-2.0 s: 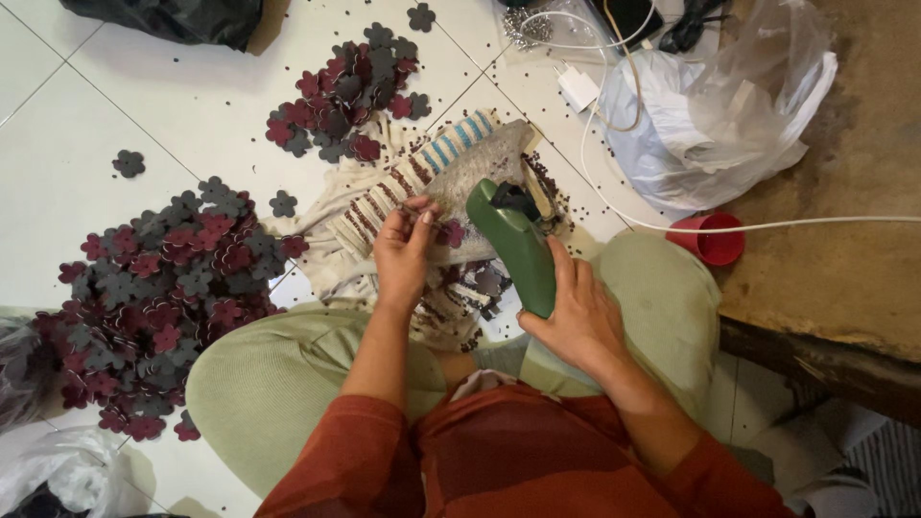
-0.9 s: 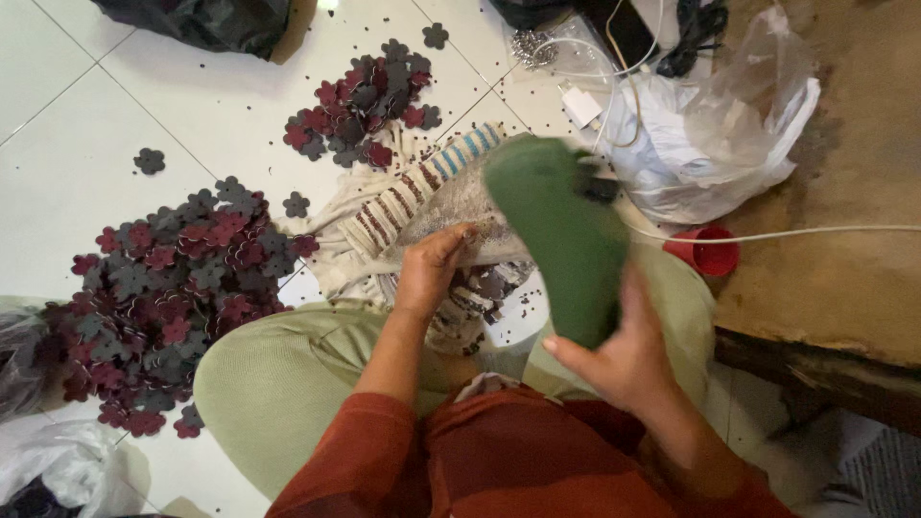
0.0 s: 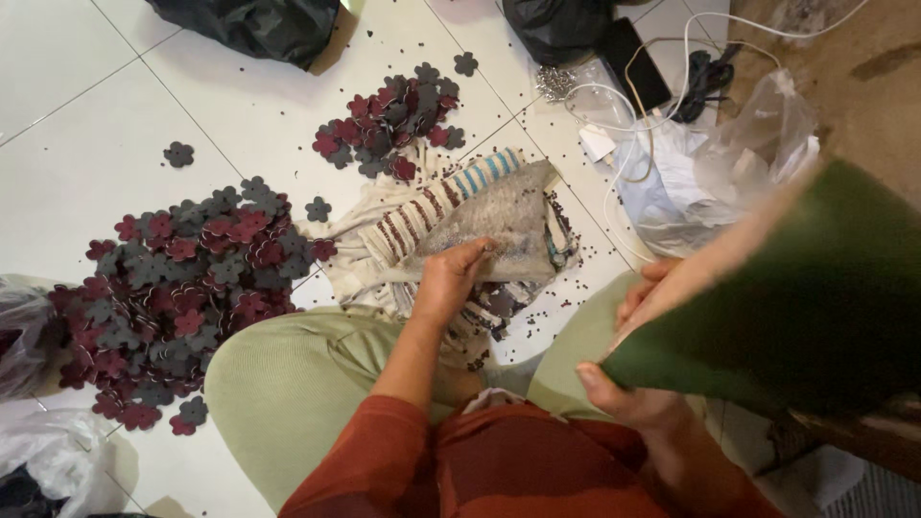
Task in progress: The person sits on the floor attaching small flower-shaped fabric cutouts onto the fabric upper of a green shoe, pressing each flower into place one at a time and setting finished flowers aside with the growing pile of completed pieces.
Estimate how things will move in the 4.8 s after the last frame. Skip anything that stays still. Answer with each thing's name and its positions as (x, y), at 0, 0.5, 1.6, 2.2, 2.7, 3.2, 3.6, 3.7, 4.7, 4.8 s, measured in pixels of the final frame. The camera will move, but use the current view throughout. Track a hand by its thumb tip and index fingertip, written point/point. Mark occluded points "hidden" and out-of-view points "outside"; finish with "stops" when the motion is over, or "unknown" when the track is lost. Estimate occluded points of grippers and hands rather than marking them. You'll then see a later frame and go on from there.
green shoe last: (784, 309) (539, 268) (527, 293) (545, 266) (534, 262) (535, 267) (536, 277) stops
metal hole punch: (486, 248) hidden (465, 240) (462, 254) (475, 247) (283, 214) (409, 174) (408, 176) (470, 274) (468, 272)
left hand: (484, 255)/(492, 238) (484, 256)/(488, 239) (471, 243)/(471, 238) (470, 261)/(461, 240) (473, 254)/(477, 238) (293, 222)/(281, 205) (410, 169)/(409, 161) (408, 169)/(406, 163) (465, 275)/(468, 261) (465, 276)/(467, 260)
right hand: (588, 363)/(639, 293) (538, 351)/(586, 270) (536, 356)/(563, 281) (534, 336)/(582, 268) (526, 335)/(575, 263) (527, 341)/(575, 268) (530, 350)/(574, 276) stops

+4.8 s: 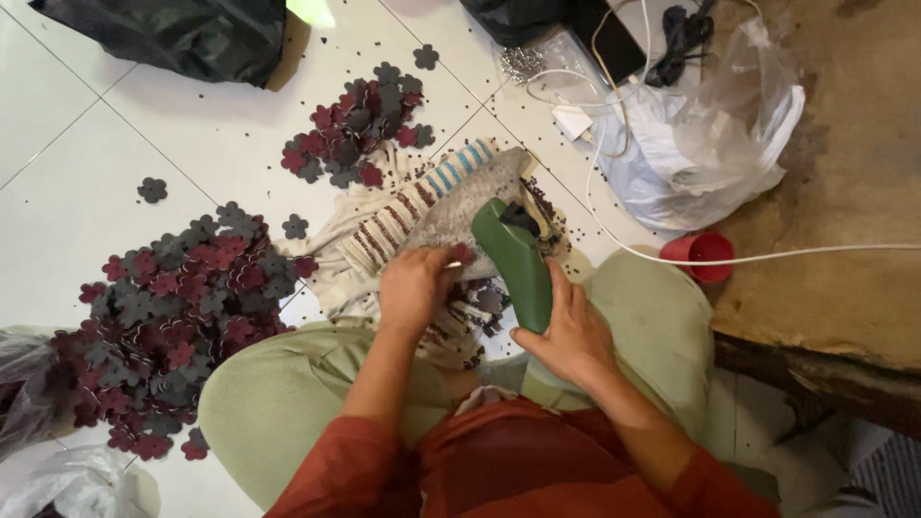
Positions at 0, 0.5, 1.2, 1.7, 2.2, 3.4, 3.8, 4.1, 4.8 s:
green shoe last: (515, 262) (517, 263) (516, 265) (516, 267) (516, 268) (501, 272) (718, 225) (505, 258) (511, 254)
metal hole punch: (452, 265) (417, 240) (423, 238) (423, 240) (449, 251) hidden (476, 242) hidden hidden
left hand: (449, 269)/(449, 254) (429, 237)/(426, 222) (442, 236)/(438, 224) (441, 237)/(438, 225) (458, 256)/(458, 246) (474, 262)/(473, 249) (474, 254)/(481, 235) (472, 257)/(470, 253) (471, 250)/(468, 243)
right hand: (514, 335)/(555, 256) (518, 339)/(559, 258) (518, 339)/(557, 258) (518, 342)/(558, 261) (518, 342)/(557, 262) (516, 344)/(552, 259) (572, 349)/(611, 254) (515, 329)/(551, 243) (525, 331)/(555, 249)

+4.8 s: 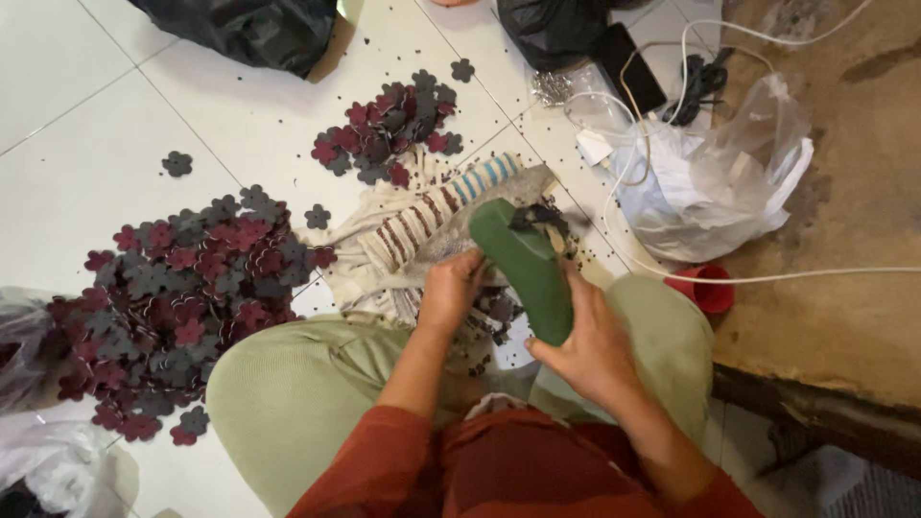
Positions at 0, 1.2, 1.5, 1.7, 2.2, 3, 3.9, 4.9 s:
metal hole punch: hidden (469, 259) (406, 243) (236, 260) (388, 176) (433, 237) (432, 240) (451, 241)
maroon flower cutout: hidden (476, 259) (417, 245) (247, 262) hidden hidden hidden hidden
maroon flower cutout: (397, 174) (397, 174) (397, 174) (397, 174) (395, 176) (453, 249) (471, 264) (471, 264)
left hand: (485, 262)/(483, 255) (475, 268)/(466, 253) (417, 248)/(400, 237) (272, 257)/(255, 256) (397, 178)/(393, 162) (449, 246)/(432, 244) (448, 237)/(452, 230) (460, 244)/(465, 232)

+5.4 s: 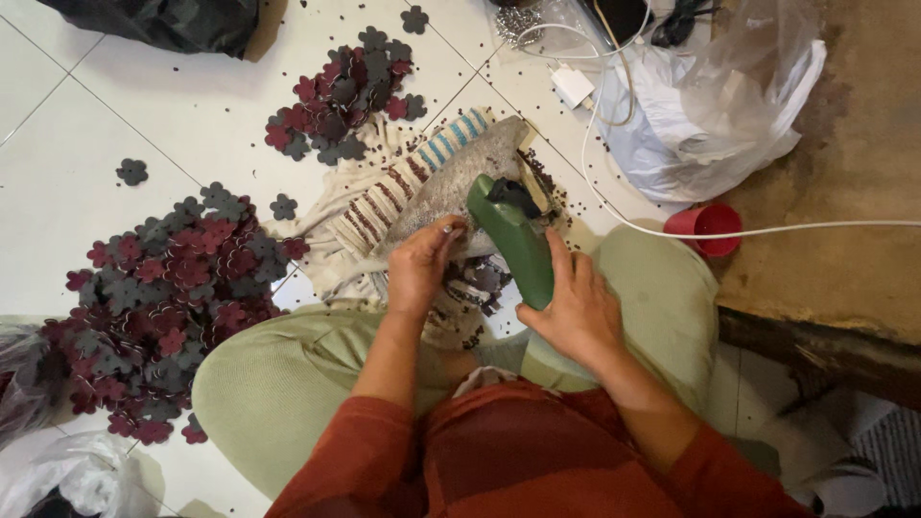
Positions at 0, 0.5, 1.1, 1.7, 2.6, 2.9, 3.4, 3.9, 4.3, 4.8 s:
green shoe last: (514, 239) (791, 295) (545, 224) (517, 230) (523, 265) (519, 261) (507, 219) (502, 192) stops
metal hole punch: (449, 230) (465, 222) hidden hidden (462, 223) (371, 216) (430, 225) (437, 243) (428, 251) (437, 263)
maroon flower cutout: (456, 235) hidden hidden hidden hidden (402, 223) (445, 227) (455, 253) (476, 262) (486, 264)
left hand: (452, 236)/(458, 220) (465, 237)/(469, 217) (471, 225)/(474, 209) (472, 227)/(469, 222) (469, 230)/(470, 210) (391, 207)/(399, 198) (424, 217)/(428, 199) (431, 239)/(427, 212) (412, 243)/(406, 217) (467, 261)/(467, 250)
right hand: (523, 312)/(558, 226) (587, 350)/(644, 261) (545, 329)/(580, 245) (532, 317)/(575, 230) (544, 331)/(562, 244) (543, 328)/(561, 244) (517, 288)/(552, 202) (490, 262)/(503, 233) (490, 268)/(498, 263) (496, 269)/(488, 272)

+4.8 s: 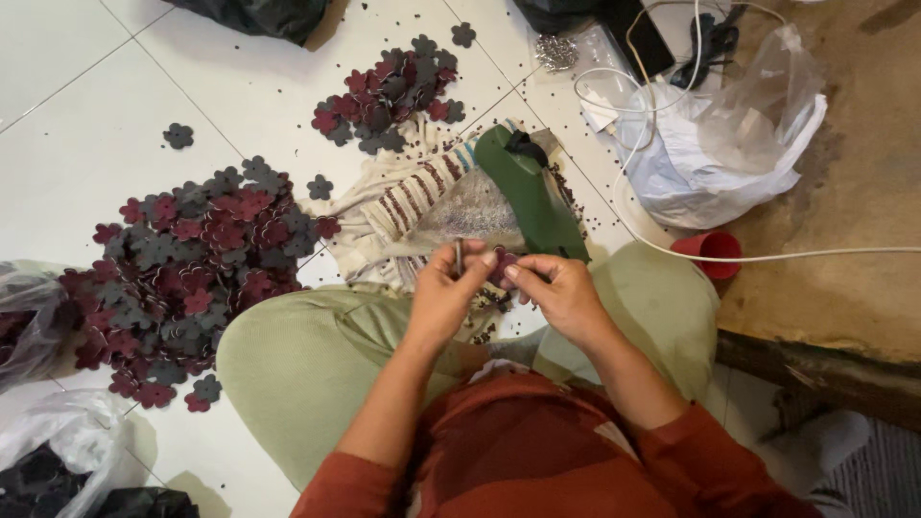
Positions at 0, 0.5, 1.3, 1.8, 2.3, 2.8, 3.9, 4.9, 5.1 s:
green shoe last: (528, 193) (528, 193) (528, 193) (528, 193) (528, 193) (528, 193) (528, 193) (515, 187) (511, 181)
metal hole punch: (459, 258) (193, 242) (457, 198) (480, 218) (472, 221) stops
left hand: (485, 261)/(485, 251) (221, 237)/(212, 223) (467, 203)/(458, 193) (477, 229)/(466, 207) (342, 323)/(339, 300) (327, 321)/(322, 296) (308, 337)/(290, 321) (314, 291)/(304, 289) (306, 290)/(292, 288)
right hand: (512, 271)/(503, 274) (505, 270)/(499, 259) (539, 319)/(537, 296) (586, 307)/(610, 274) (527, 386)/(514, 382) (552, 407)/(550, 397) (597, 345)/(603, 309) (498, 246)/(551, 184) (496, 232)/(546, 172)

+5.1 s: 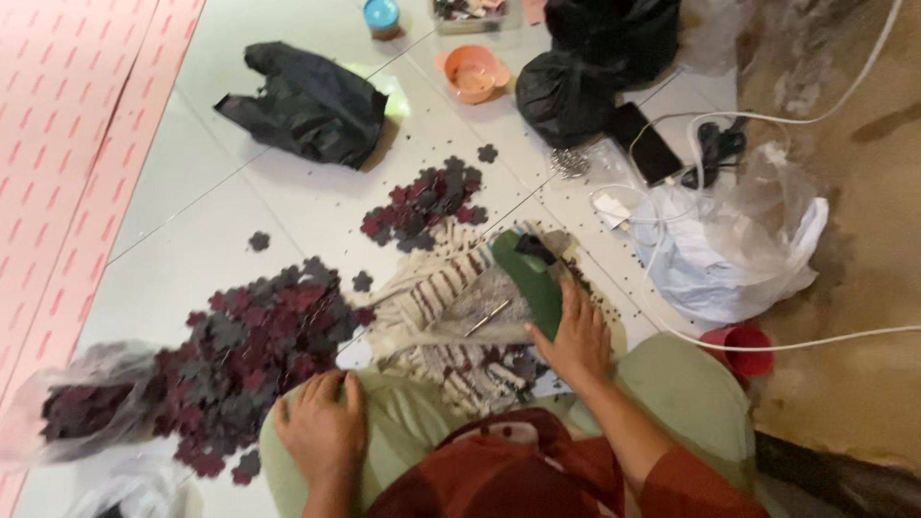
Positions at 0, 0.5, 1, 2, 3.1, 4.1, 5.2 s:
green shoe last: (531, 279) (528, 277) (528, 277) (544, 287) (544, 287) (531, 282) (585, 343)
maroon flower cutout: hidden hidden (412, 231) (440, 334) (495, 328) (495, 328) hidden
left hand: (349, 376)/(338, 373) (360, 348)/(353, 346) (418, 222)/(407, 215) (433, 335)/(430, 322) (483, 339)/(478, 315) (473, 323)/(470, 317) (500, 335)/(501, 323)
right hand: (524, 323)/(569, 269) (516, 317)/(562, 262) (520, 318)/(563, 272) (510, 332)/(502, 323) (526, 330)/(538, 291) (530, 339)/(566, 277) (555, 399)/(568, 343)

